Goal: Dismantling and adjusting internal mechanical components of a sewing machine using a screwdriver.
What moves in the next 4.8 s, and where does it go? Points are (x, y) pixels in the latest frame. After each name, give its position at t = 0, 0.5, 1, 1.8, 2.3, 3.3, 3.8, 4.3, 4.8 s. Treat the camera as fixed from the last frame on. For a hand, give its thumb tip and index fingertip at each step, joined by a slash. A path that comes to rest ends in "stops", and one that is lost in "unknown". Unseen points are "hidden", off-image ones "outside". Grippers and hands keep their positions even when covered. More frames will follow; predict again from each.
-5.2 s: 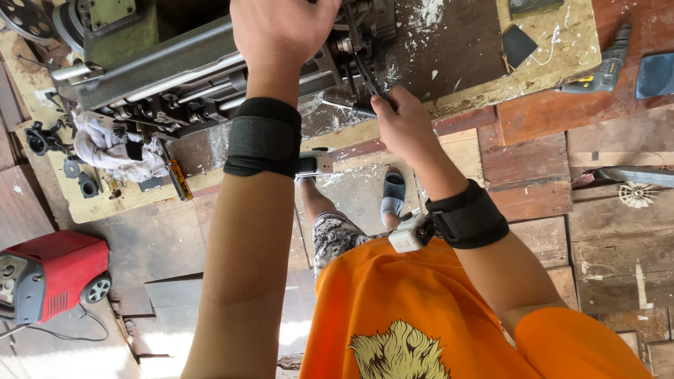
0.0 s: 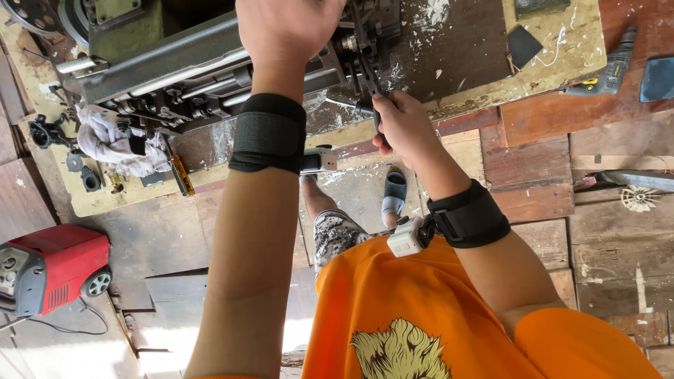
black-handled pliers: (374, 89) (376, 94) (402, 90) (460, 55) (461, 48) (379, 84) (377, 79) (384, 87) (445, 74)
right hand: (377, 96)/(375, 111) (378, 108)/(385, 124) (405, 107)/(416, 124) (453, 59)/(468, 61) (460, 59)/(474, 65) (385, 92)/(381, 107) (383, 86)/(382, 101) (396, 93)/(399, 109) (455, 70)/(461, 90)

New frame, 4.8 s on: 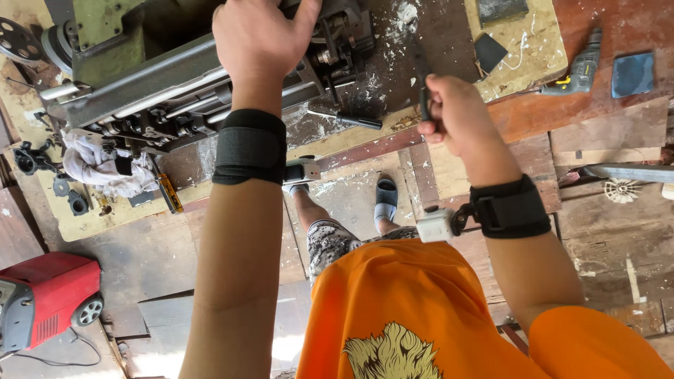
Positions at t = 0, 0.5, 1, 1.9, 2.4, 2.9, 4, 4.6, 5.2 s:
black-handled pliers: (423, 82) (447, 56) (436, 80) (412, 71) (451, 68) (447, 71) (403, 93) (394, 92) (472, 70)
small dark metal part: hidden (443, 12) (433, 29) (438, 32) stops
left hand: outside/(283, 15) outside/(286, 22) outside/(285, 28) outside/(284, 25) outside/(283, 28) outside/(286, 24) outside/(285, 33) outside/(284, 28) outside/(282, 25)
right hand: (433, 78)/(439, 96) (454, 61)/(461, 84) (451, 84)/(448, 110) (425, 70)/(424, 92) (464, 69)/(461, 91) (460, 74)/(457, 97) (417, 84)/(418, 105) (400, 88)/(398, 108) (477, 78)/(484, 98)

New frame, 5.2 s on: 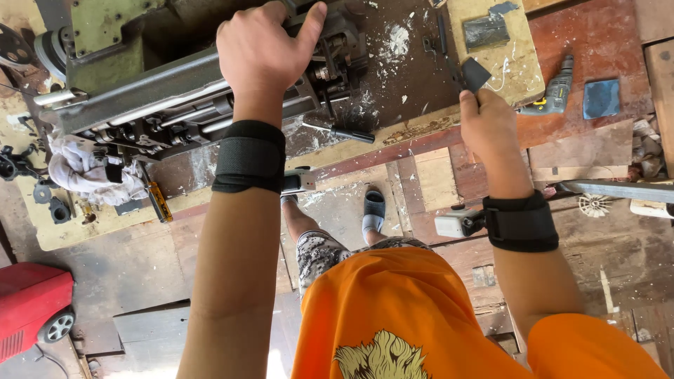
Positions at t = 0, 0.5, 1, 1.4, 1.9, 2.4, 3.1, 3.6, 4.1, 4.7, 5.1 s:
black-handled pliers: (460, 82) (462, 78) (458, 101) (443, 111) (407, 92) stops
black-handled screwdriver: (339, 132) (339, 132) (339, 132) (339, 132) (339, 132) (339, 132) (347, 135) (351, 156) (353, 109) (339, 111) (337, 102)
right hand: (465, 90)/(472, 109) (467, 88)/(469, 114) (466, 108)/(472, 136) (452, 113)/(459, 140) (406, 107)/(421, 113) (355, 124)/(360, 118) (354, 142)/(355, 134) (352, 160)/(359, 152) (355, 116)/(365, 112) (345, 118)/(352, 120) (341, 110)/(341, 111)

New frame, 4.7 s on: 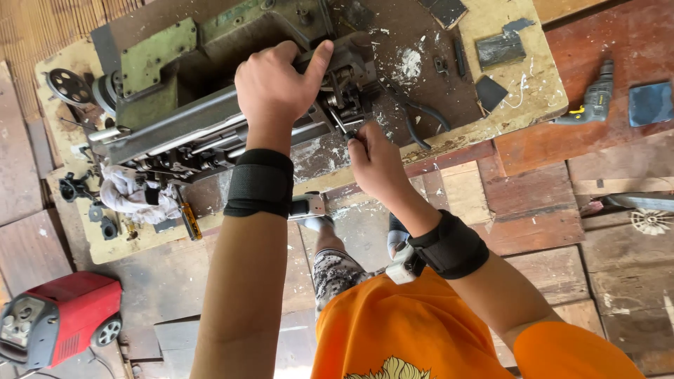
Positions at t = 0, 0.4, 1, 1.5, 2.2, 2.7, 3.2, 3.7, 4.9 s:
black-handled screwdriver: (348, 134) (344, 126) (352, 135) (363, 131) (371, 143) (385, 140) (374, 136) (404, 124) (403, 104)
left hand: (328, 44)/(291, 80) (331, 50)/(295, 69) (328, 86)/(319, 44) (333, 84)/(320, 43) (341, 107)/(321, 33) (341, 104)/(321, 44) (344, 105)/(325, 47) (333, 101)/(319, 46) (322, 85)/(311, 48)
right hand: (353, 140)/(360, 142) (348, 134)/(348, 134) (356, 143)/(356, 146) (367, 135)/(366, 142) (372, 149)/(372, 156) (384, 146)/(387, 151) (372, 140)/(379, 143) (397, 127)/(410, 125) (398, 108)/(411, 107)

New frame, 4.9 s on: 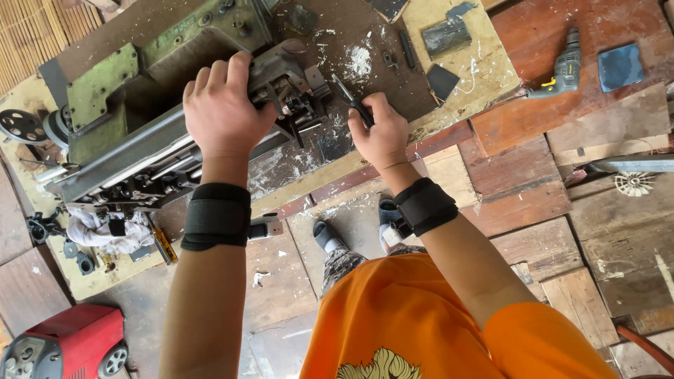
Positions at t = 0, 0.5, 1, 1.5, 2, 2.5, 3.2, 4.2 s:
black-handled screwdriver: (356, 103) (355, 105) (353, 105) (354, 107) (356, 105) (358, 104) (369, 107) (317, 231)
left hand: (268, 96)/(246, 62) (264, 99)/(242, 64) (266, 100)/(244, 64) (270, 99)/(246, 66) (271, 102)/(247, 68) (271, 101)/(247, 67) (197, 141)/(154, 111) (126, 190)/(131, 172)
right hand: (353, 108)/(365, 106) (350, 109)/(363, 107) (350, 111)/(363, 108) (351, 112)/(364, 109) (355, 111)/(367, 108) (355, 110)/(367, 107) (367, 111)/(378, 108) (320, 238)/(325, 226)

